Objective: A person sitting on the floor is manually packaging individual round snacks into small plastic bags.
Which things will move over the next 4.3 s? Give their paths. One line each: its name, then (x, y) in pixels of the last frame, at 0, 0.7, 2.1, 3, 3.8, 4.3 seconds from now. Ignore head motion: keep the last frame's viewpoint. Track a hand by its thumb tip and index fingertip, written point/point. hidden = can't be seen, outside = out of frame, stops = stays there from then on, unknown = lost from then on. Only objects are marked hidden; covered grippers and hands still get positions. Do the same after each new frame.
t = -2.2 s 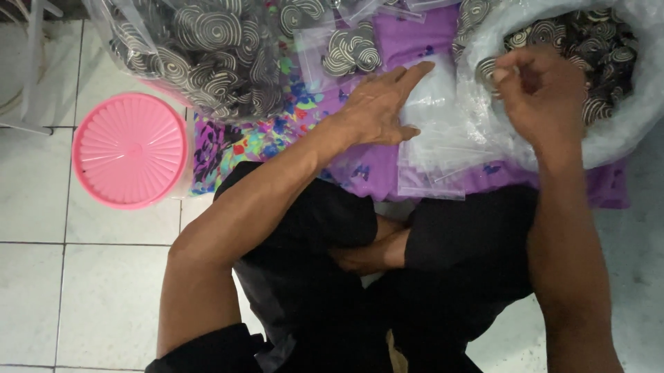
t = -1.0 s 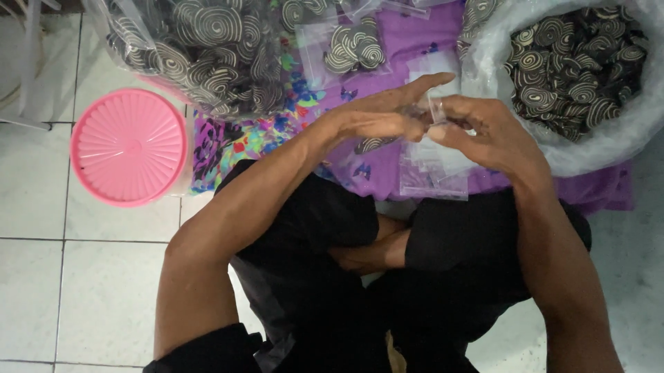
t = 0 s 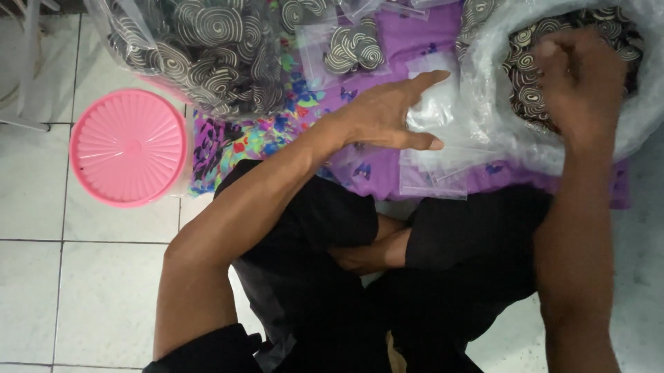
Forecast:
round spiral snack: hidden hidden (463, 86) (413, 109) (409, 114) (408, 116)
left hand: (438, 147)/(447, 74) (424, 147)/(443, 69) (421, 136)/(440, 48) (423, 131)/(446, 44) (413, 137)/(442, 58) (411, 137)/(442, 62)
right hand: (553, 55)/(539, 51) (542, 45)/(547, 19) (478, 82)/(485, 72) (471, 101)/(450, 92) (538, 70)/(542, 50) (513, 71)/(522, 46)

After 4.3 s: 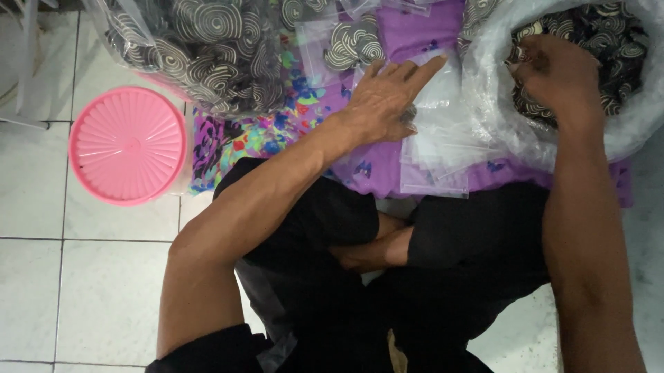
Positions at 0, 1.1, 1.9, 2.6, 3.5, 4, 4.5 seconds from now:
small clear zip bag: (417, 108) (416, 110) (406, 100) (415, 94) (427, 99) stops
round spiral snack: hidden (423, 106) (411, 106) (409, 110) (415, 108) stops
round spiral snack: hidden hidden hidden hidden (536, 99) (536, 96) (513, 66)
left hand: (412, 135)/(443, 59) (422, 146)/(442, 68) (417, 95)/(423, 55) (428, 77)/(418, 35) (414, 141)/(437, 51) (414, 138)/(437, 47) (418, 136)/(435, 47)
right hand: (514, 68)/(524, 42) (442, 105)/(435, 100) (451, 98)/(442, 95) (441, 100)/(445, 104) (554, 83)/(561, 73) (533, 104)/(549, 80) (512, 80)/(522, 75)

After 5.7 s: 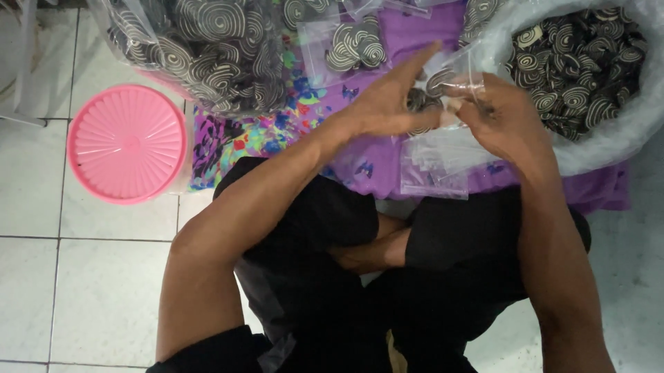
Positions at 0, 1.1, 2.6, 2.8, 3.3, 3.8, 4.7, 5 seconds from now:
round spiral snack: (443, 84) (421, 95) (417, 99) (419, 94) (420, 101) (421, 92) (416, 95) (415, 93)
left hand: (452, 121)/(441, 44) (409, 82)/(420, 85) (433, 137)/(440, 50) (422, 150)/(436, 49) (413, 142)/(444, 47) (422, 133)/(443, 45) (415, 136)/(437, 52) (415, 134)/(435, 51)
right hand: (456, 102)/(444, 91) (441, 126)/(426, 103) (446, 112)/(430, 103) (456, 105)/(431, 108) (455, 107)/(432, 98) (584, 36)/(550, 42) (525, 71)/(555, 52) (557, 67)/(568, 46)

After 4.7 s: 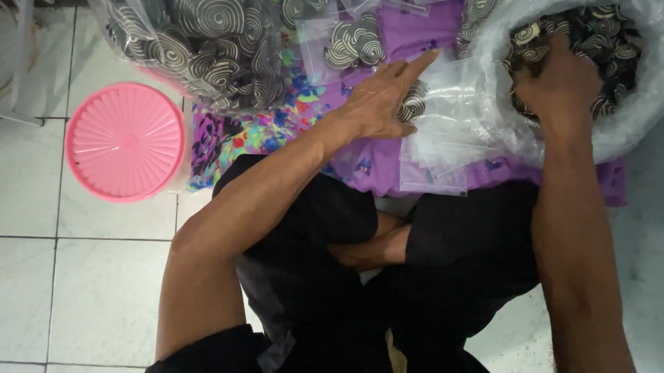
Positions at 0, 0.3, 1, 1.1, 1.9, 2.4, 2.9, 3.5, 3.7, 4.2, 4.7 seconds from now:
small clear zip bag: (427, 95) (426, 93) (426, 93) (427, 92) (428, 87) (428, 98) (424, 102) (417, 103) (412, 110) (407, 114) (405, 117)
round spiral snack: hidden hidden (561, 49) (558, 47) (449, 82) (445, 96) (436, 101) (430, 104) (422, 107) (415, 114) (416, 116)
left hand: (414, 135)/(435, 51) (413, 133)/(433, 50) (415, 131)/(432, 47) (415, 128)/(432, 46) (416, 127)/(434, 38) (442, 75)/(433, 36) (408, 75)/(408, 81) (394, 82)/(405, 82) (398, 83)/(405, 85) (404, 81)/(406, 84) (410, 76)/(398, 73)
right hand: (522, 70)/(551, 51) (554, 66)/(564, 45) (584, 48)/(580, 39) (582, 46)/(582, 31) (500, 85)/(472, 71) (454, 102)/(452, 99) (453, 94)/(444, 82) (447, 98)/(455, 81) (439, 103)/(438, 82) (440, 108)/(445, 90) (439, 96)/(444, 93)

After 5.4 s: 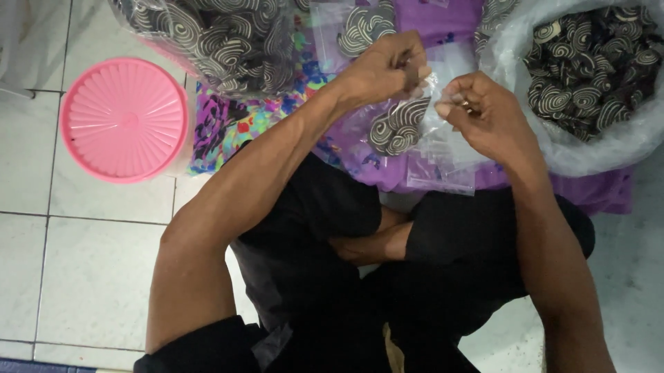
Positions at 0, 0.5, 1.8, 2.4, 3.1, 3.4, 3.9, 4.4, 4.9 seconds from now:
small clear zip bag: (407, 118) (421, 143) (416, 139) (414, 136) (412, 135) (412, 136) (412, 135) (425, 116) (420, 101)
round spiral snack: (415, 113) (422, 129) (416, 129) (411, 124) (405, 125) (405, 128) (405, 129) (422, 104) hidden
left hand: (430, 68)/(416, 71) (417, 103)/(436, 88) (419, 101)/(415, 104) (403, 94)/(400, 99) (418, 90)/(416, 98) (408, 91)/(421, 99) (415, 92)/(427, 96) (436, 75)/(427, 69) (432, 66)/(438, 59)
right hand: (440, 107)/(445, 97) (454, 103)/(449, 105) (440, 108)/(441, 109) (440, 103)/(443, 103) (443, 92)/(440, 98) (440, 100)/(438, 104) (440, 99)/(439, 100) (466, 79)/(461, 84) (459, 79)/(456, 79)

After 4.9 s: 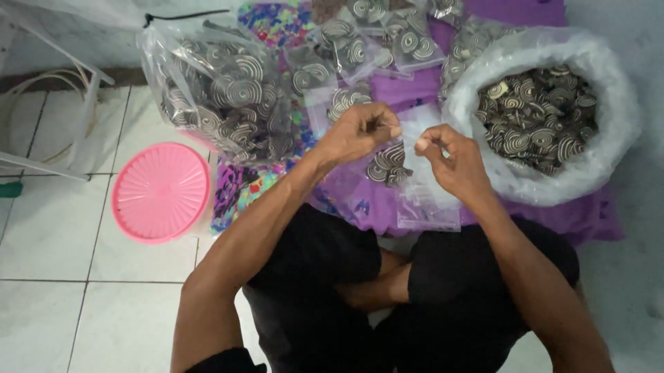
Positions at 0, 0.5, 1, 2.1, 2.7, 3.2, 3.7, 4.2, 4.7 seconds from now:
small clear zip bag: (392, 157) (399, 165) (399, 164) (379, 155) (391, 162) (389, 164) (400, 156) (399, 150) (408, 144)
left hand: (396, 132)/(400, 127) (409, 142)/(413, 135) (412, 139)/(413, 142) (388, 120)/(386, 122) (390, 146)/(392, 144) (403, 149)/(388, 143) (395, 128)/(389, 132) (404, 149)/(393, 104) (395, 177)/(421, 106)
right hand: (420, 140)/(419, 140) (422, 145)/(420, 142) (423, 144)/(422, 144) (419, 145)/(417, 148) (417, 146)/(415, 146) (423, 146)/(421, 153) (441, 132)/(436, 138) (433, 137)/(428, 136) (429, 138)/(427, 133)

